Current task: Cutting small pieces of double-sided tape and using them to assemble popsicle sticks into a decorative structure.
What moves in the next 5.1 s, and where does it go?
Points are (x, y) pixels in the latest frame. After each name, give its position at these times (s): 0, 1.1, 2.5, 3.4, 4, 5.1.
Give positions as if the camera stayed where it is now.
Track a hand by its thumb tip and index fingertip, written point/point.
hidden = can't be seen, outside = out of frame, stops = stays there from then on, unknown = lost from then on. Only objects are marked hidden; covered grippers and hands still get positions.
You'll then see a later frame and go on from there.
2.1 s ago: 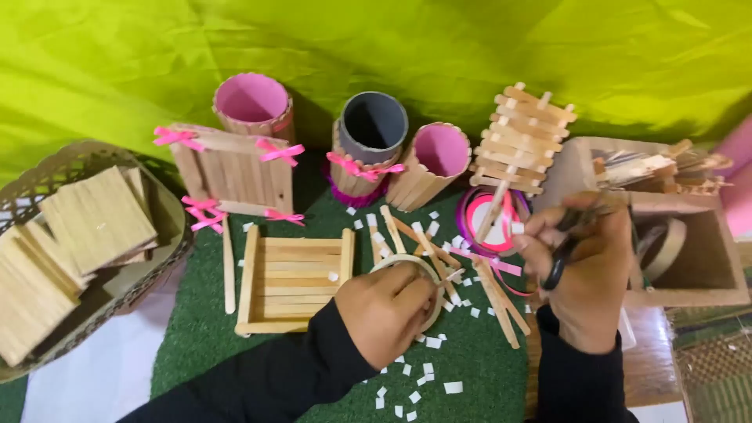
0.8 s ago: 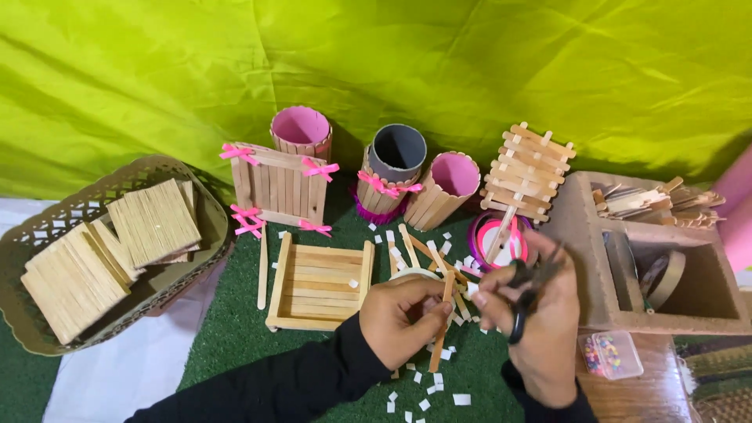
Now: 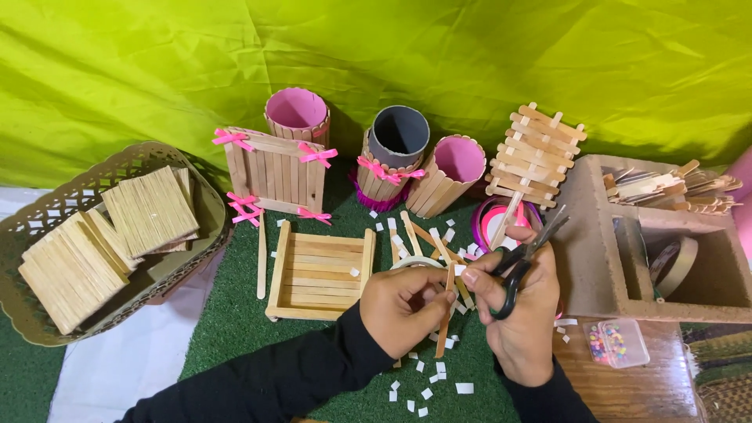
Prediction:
black-handled scissors: (521, 261) (516, 267) (500, 258) (538, 289) (526, 301) (511, 322)
white double-sided tape roll: (418, 288) (417, 288) (419, 287) (443, 277) (449, 288) (459, 294)
popsicle stick with taped ends: (447, 309) (447, 307) (489, 317) (484, 338) stops
left hand: (445, 300)/(452, 286) (444, 302)/(450, 287) (433, 320)/(443, 297) (438, 318)/(465, 276) (444, 323)/(466, 280) (444, 329)/(476, 295)
right hand: (472, 275)/(510, 228) (465, 278)/(508, 239) (478, 274)/(500, 242) (488, 294)/(512, 247) (484, 298)/(518, 258) (498, 362)/(502, 302)

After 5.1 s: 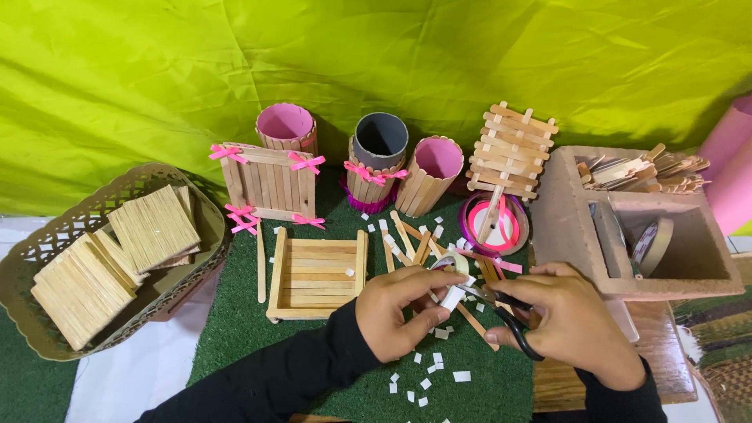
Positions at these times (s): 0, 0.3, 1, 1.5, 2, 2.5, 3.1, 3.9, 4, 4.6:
black-handled scissors: (503, 309) (502, 307) (520, 313) (484, 334) (469, 340) (524, 312) (530, 309) (535, 303) (516, 280) (455, 237)
white double-sided tape roll: (447, 282) (447, 282) (417, 294) (414, 301) (412, 302) (416, 308) (423, 300) (415, 299) (419, 301) (409, 296)
popsicle stick with taped ends: (471, 321) (471, 321) (471, 321) (471, 321) (471, 321) (471, 321) (471, 321) (493, 291) (467, 277) (368, 207)
left hand: (436, 317)/(462, 281) (438, 318)/(435, 271) (423, 324)/(435, 293) (434, 316)/(435, 315) (435, 309)/(438, 307) (428, 307)/(451, 294) (444, 300)/(436, 239) (430, 284)/(435, 256) (442, 292)/(443, 274) (387, 223)/(388, 226)
right hand: (494, 349)/(493, 290) (494, 346)/(497, 298) (502, 331)/(520, 310) (488, 343)/(489, 322) (456, 396)/(455, 324) (472, 312)/(499, 279) (491, 302)/(518, 282) (501, 317)/(544, 271) (477, 299)/(509, 248) (425, 253)/(441, 198)

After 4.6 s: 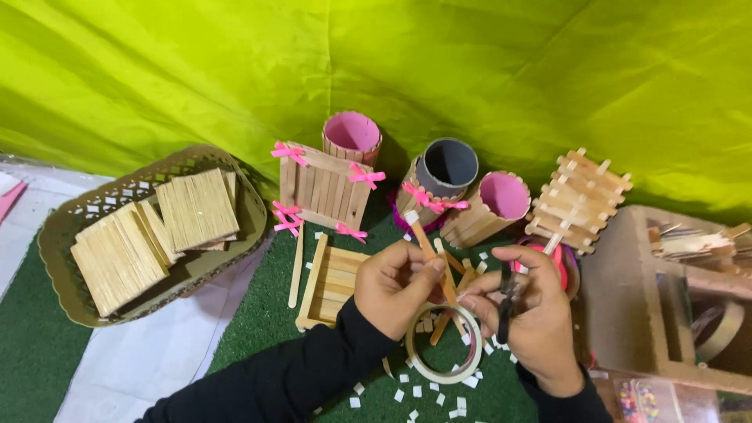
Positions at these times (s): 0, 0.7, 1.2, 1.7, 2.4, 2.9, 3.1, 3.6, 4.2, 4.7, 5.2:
black-handled scissors: (506, 296) (470, 339) (455, 347) (464, 326) (518, 325) (513, 316) (518, 318) (497, 383) (526, 393) (537, 382) (532, 358)
popsicle stick with taped ends: (431, 256) (443, 283) (445, 284) (461, 287) (472, 281) stops
left hand: (438, 268)/(438, 270) (443, 292)/(439, 299) (445, 294)/(439, 301) (456, 306)/(455, 309) (464, 294)/(463, 287) (462, 384)/(468, 366) (460, 397)/(469, 368) outside/(492, 372) (488, 405)/(487, 328) (439, 314)/(433, 297) (457, 381)/(470, 362)
right hand: (470, 306)/(498, 251) (472, 344)/(470, 304) (478, 345)/(464, 316) (488, 345)/(478, 303) (476, 323)/(516, 278) (526, 340)/(512, 296) (503, 323)/(513, 280) (498, 396)/(532, 355) (514, 419)/(557, 369) (515, 400)/(547, 384) (506, 378)/(528, 344)

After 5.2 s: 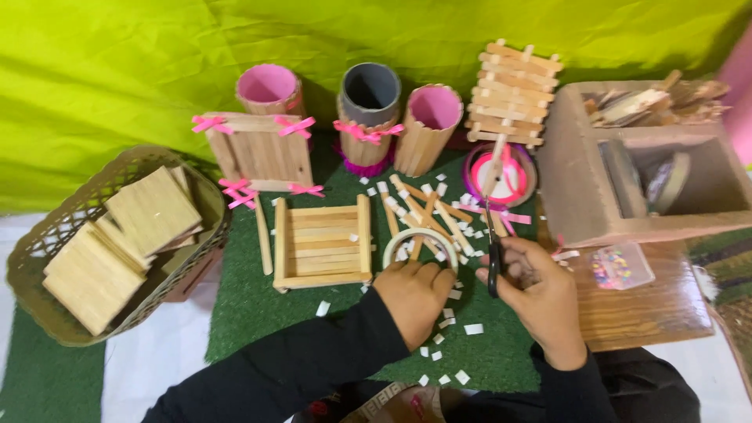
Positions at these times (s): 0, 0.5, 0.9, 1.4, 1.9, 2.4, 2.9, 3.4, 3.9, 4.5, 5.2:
black-handled scissors: (492, 249) (493, 269) (480, 259) stops
white double-sided tape roll: (421, 261) (420, 263) (439, 287) stops
popsicle stick with taped ends: (439, 204) (439, 204) (439, 204) (452, 192) (357, 177) (372, 188) (220, 230) (272, 239) (266, 213) (345, 202) (355, 208)
square popsicle-stick tray: (323, 243) (323, 243) (323, 243) (323, 243) (323, 243) (323, 243) (322, 236) (331, 237) (338, 232) stops
left hand: (437, 293)/(445, 273) (433, 300)/(441, 285) (455, 336)/(457, 321) (459, 311)/(460, 277) (362, 180)/(372, 176) (371, 189)/(375, 187) (219, 235)/(245, 235) (269, 244)/(282, 254) (264, 220)/(267, 232) (349, 212)/(353, 207) (349, 218)/(346, 230)
right hand: (483, 279)/(497, 242) (509, 292)/(517, 263) (476, 244)/(469, 235) (460, 214)/(461, 209) (407, 211)/(418, 198) (400, 235)/(414, 226) (372, 249)/(336, 234) (376, 249)/(363, 240) (405, 217)/(377, 200) (376, 257)/(396, 247) (373, 267)/(367, 261)

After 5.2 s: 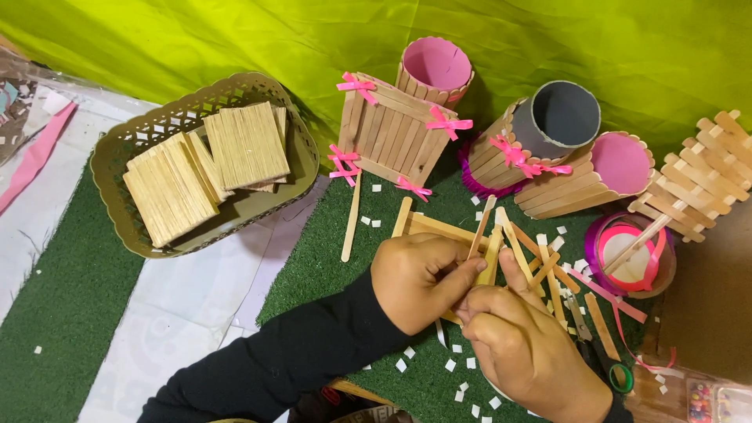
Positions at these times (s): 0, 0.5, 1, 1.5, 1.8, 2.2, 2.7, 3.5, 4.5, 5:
popsicle stick with taped ends: (475, 249) (474, 249) (473, 252) (477, 255) (474, 249) (474, 244) (481, 241) (503, 236) (506, 250) (522, 269)
left hand: (473, 264)/(463, 276) (474, 264)/(470, 269) (475, 263)/(475, 269) (480, 267)/(474, 282) (478, 261)/(475, 273) (477, 259)/(474, 266) (485, 253)/(474, 263) (509, 249)/(494, 268) (514, 257)/(507, 270) (513, 294)/(543, 234)
right hand: (467, 320)/(475, 322) (463, 326)/(469, 332) (474, 305)/(474, 304) (469, 305)/(468, 300) (475, 297)/(479, 302) (470, 306)/(500, 326) (474, 302)/(499, 320) (512, 305)/(528, 292) (502, 295)/(513, 297) (592, 279)/(590, 261)

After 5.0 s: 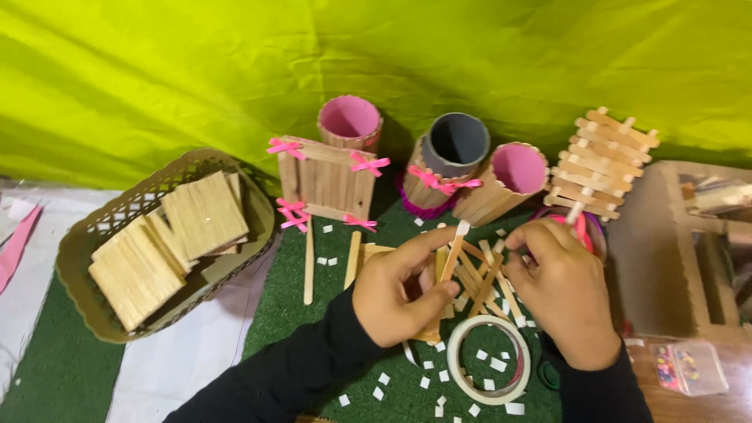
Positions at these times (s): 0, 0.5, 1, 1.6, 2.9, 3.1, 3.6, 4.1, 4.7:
popsicle stick with taped ends: (449, 268) (470, 283) (465, 296) (427, 235) (437, 244) (433, 242) (443, 247) (440, 247) (436, 243)
left hand: (447, 292)/(458, 234) (451, 310)/(482, 265) (453, 316)/(475, 289) (436, 264)/(439, 272) (437, 273)/(433, 281) (436, 271)/(430, 287) (443, 280)/(440, 291) stops
right hand: (521, 262)/(515, 247) (492, 267)/(505, 244) (488, 279)/(483, 262) (451, 289)/(458, 280) (449, 294)/(455, 294) (456, 294)/(473, 285) (458, 287)/(462, 292) (454, 285)/(458, 289) (459, 282)/(465, 296)

